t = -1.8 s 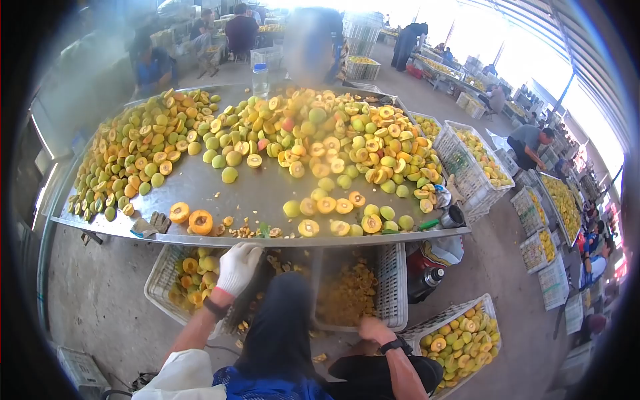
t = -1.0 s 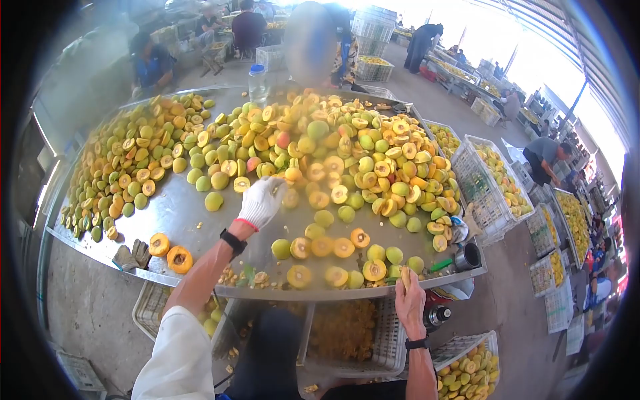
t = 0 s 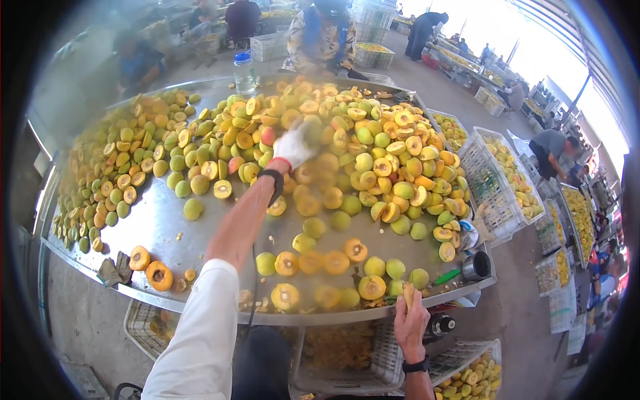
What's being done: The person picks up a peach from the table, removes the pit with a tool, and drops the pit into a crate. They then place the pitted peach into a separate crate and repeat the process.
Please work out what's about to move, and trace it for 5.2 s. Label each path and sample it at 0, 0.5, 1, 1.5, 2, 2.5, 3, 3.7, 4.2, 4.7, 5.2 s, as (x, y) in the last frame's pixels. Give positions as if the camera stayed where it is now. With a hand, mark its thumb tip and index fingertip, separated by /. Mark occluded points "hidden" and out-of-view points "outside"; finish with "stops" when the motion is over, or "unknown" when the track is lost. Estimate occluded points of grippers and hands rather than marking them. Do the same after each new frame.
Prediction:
wooden-handled pitting tool: (408, 294) (408, 293) (408, 293) (410, 301) (419, 357) (420, 375) (394, 378) (397, 392) (395, 388) (388, 379) (389, 379)
yellow peach half: hidden hidden hidden (319, 180) (406, 331) (414, 369) (406, 378) (407, 389) (404, 382) stops
left hand: (319, 150)/(313, 121) (327, 205)/(336, 182) (311, 138)/(312, 118) (305, 174)/(322, 164) (413, 300)/(428, 313) (423, 349)/(435, 352) (415, 358)/(425, 362) (412, 379)/(420, 372) (405, 374)/(416, 365) (408, 372)/(414, 364) (414, 367)/(420, 364)
right hand: (401, 298)/(409, 288) (401, 299)/(409, 290) (402, 297)/(410, 289) (406, 308)/(412, 297) (411, 371)/(418, 364) (411, 385)/(418, 375) (385, 387)/(393, 377) outside/(388, 393) (388, 398)/(388, 388) (381, 389)/(381, 380) (381, 390)/(383, 384)

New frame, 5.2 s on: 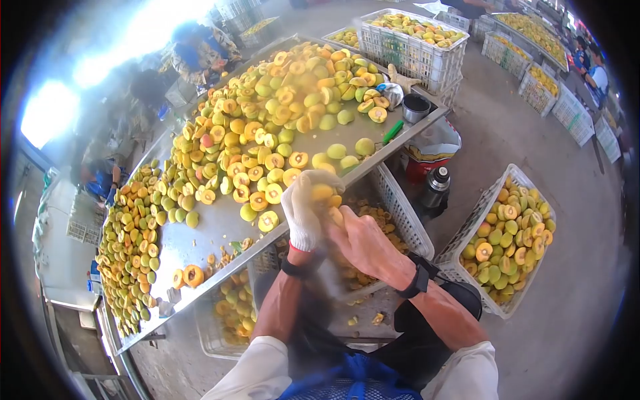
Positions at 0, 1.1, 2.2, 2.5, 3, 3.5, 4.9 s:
wooden-handled pitting tool: (335, 215) (337, 219) (367, 256) (353, 251) (338, 232) (336, 226) (325, 224)
left hand: (302, 175)/(333, 181) (313, 171)/(342, 188) (219, 295)/(222, 295) (222, 280)/(220, 277) (236, 220)/(235, 220) (239, 220)/(239, 220) (200, 275)/(188, 277)
right hand: (332, 228)/(338, 225) (331, 225)/(345, 249) (366, 265)/(378, 262) (355, 260)/(364, 257) (336, 242)/(352, 236) (337, 235)/(351, 228) (328, 232)/(337, 225)

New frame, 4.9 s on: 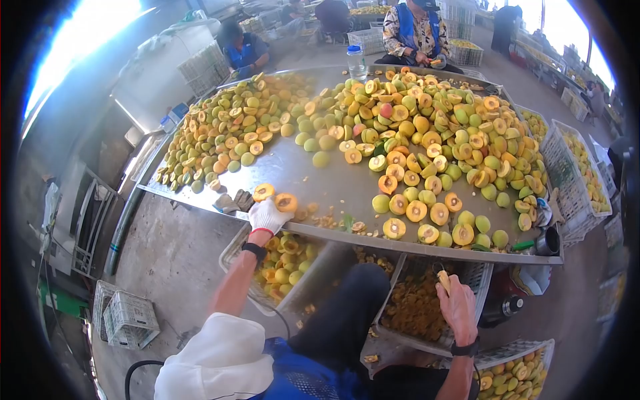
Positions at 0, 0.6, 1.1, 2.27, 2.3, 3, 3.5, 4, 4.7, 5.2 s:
wooden-handled pitting tool: (443, 279) (442, 281) (441, 280) (514, 297) (514, 296) (518, 299) (490, 288) (480, 288) (471, 285) (472, 297)
large orange peach half: (264, 192) (264, 192) (263, 191) (498, 277) (498, 277) (502, 278) (470, 261) (475, 267) (479, 278) (483, 284)
left hand: (294, 214)/(278, 204) (265, 200)/(251, 195) (271, 199)/(257, 189) (489, 301)/(506, 253) (490, 301)/(506, 254) (494, 302)/(510, 250) (460, 231)/(480, 240) (468, 235)/(485, 248) (482, 247)/(490, 270) (491, 260)/(495, 279)
right hand: (440, 287)/(449, 287) (438, 289)/(447, 289) (439, 287)/(448, 288) (506, 302)/(504, 287) (506, 303)/(505, 287) (507, 304)/(510, 283) (481, 290)/(495, 285) (473, 293)/(481, 296) (467, 300)/(463, 310) (473, 305)/(462, 330)

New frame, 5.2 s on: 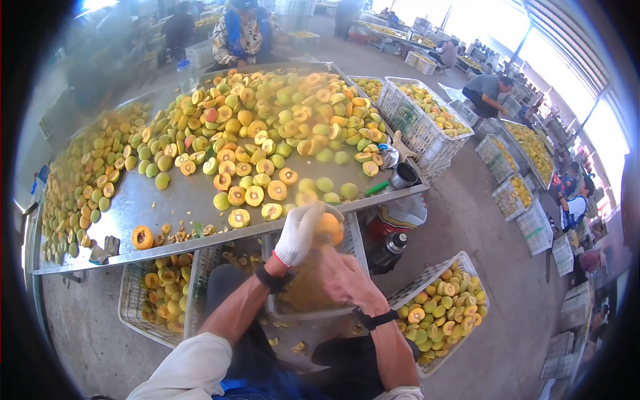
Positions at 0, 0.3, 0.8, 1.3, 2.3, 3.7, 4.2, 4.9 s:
wooden-handled pitting tool: (323, 243) (333, 239) (338, 249) (343, 239) (339, 235) (374, 244) (394, 230) (394, 240)
large orange peach half: (328, 228) (321, 212) (314, 209) (306, 210) (323, 222) (320, 218) outside hidden
left hand: (319, 203)/(337, 219) (298, 187)/(324, 194) (289, 185)/(312, 191) (282, 186)/(304, 191) (309, 204)/(326, 202) (294, 193)/(325, 200) (290, 299)/(424, 255) unknown
right hand: (328, 249)/(333, 276) (336, 254)/(335, 280) (340, 265)/(343, 288) (338, 246)/(346, 249) (336, 242)/(348, 245) (381, 229)/(366, 257) (401, 224)/(384, 244) (401, 230)/(383, 247)

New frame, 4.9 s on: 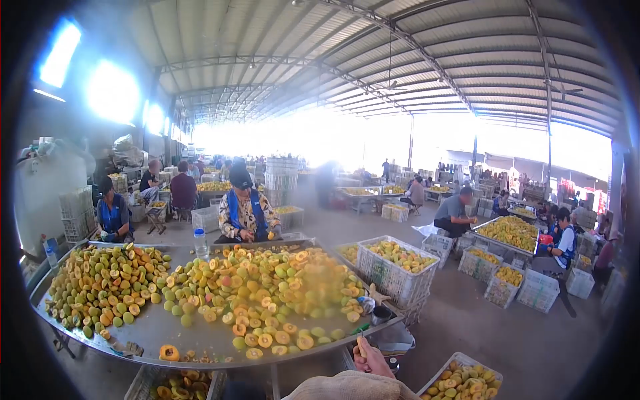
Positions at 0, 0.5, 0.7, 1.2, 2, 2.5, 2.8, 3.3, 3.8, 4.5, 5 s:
wooden-handled pitting tool: (361, 345) (363, 346) (364, 345) (365, 342) (315, 346) (310, 346) (309, 347) (317, 349) (315, 349) (313, 354) (352, 341)
large orange peach half: (342, 379) outside outside (312, 319) (301, 335) (299, 334) (301, 335) (309, 341) (310, 342) (312, 342) (305, 334)
left hand: outside/(378, 385) outside outside (292, 309)/(308, 308) (289, 326)/(300, 322) (286, 328)/(297, 325) (290, 331)/(299, 325) (296, 330)/(312, 334) (296, 330)/(311, 335) (292, 329)/(316, 338) (290, 326)/(308, 326)
right hand: (364, 337)/(355, 351) (365, 341)/(356, 354) (366, 344)/(357, 357) (365, 341)/(359, 353) (312, 350)/(321, 353) (307, 351)/(314, 356) (307, 350)/(310, 362) (317, 352)/(323, 360) (316, 348)/(318, 364) (316, 348)/(313, 363) (352, 339)/(351, 353)

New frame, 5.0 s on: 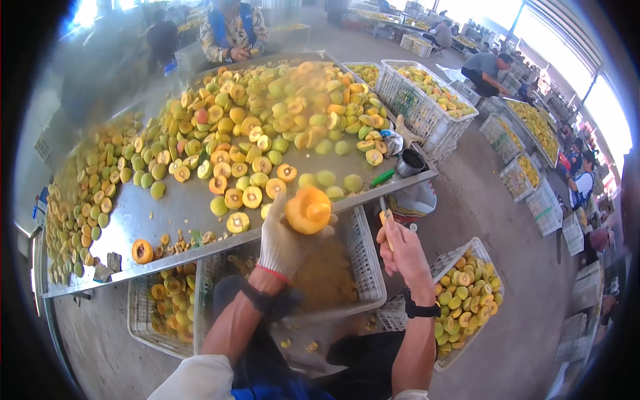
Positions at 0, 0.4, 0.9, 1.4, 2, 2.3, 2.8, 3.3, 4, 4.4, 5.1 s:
wooden-handled pitting tool: (387, 222) (370, 242) (369, 243) (365, 243) (362, 244) (362, 244) (362, 245) (362, 245) (362, 245) (363, 245) hidden
large orange peach half: (309, 210) (309, 209) (307, 209) (303, 208) (306, 211) (307, 212) (306, 213) (305, 215) (306, 214) (309, 215) (363, 279)
left hand: (281, 197)/(315, 190) (280, 192)/(312, 191) (279, 190)/(312, 190) (301, 200)/(308, 191) (297, 200)/(313, 197) (287, 198)/(315, 196) (280, 197)/(314, 197) (281, 195)/(313, 196) (281, 196)/(313, 196) (283, 196)/(317, 197) (288, 223)/(384, 242)
right hand: (389, 220)/(382, 242) (369, 247)/(381, 255) (368, 249)/(380, 255) (365, 248)/(377, 256) stops

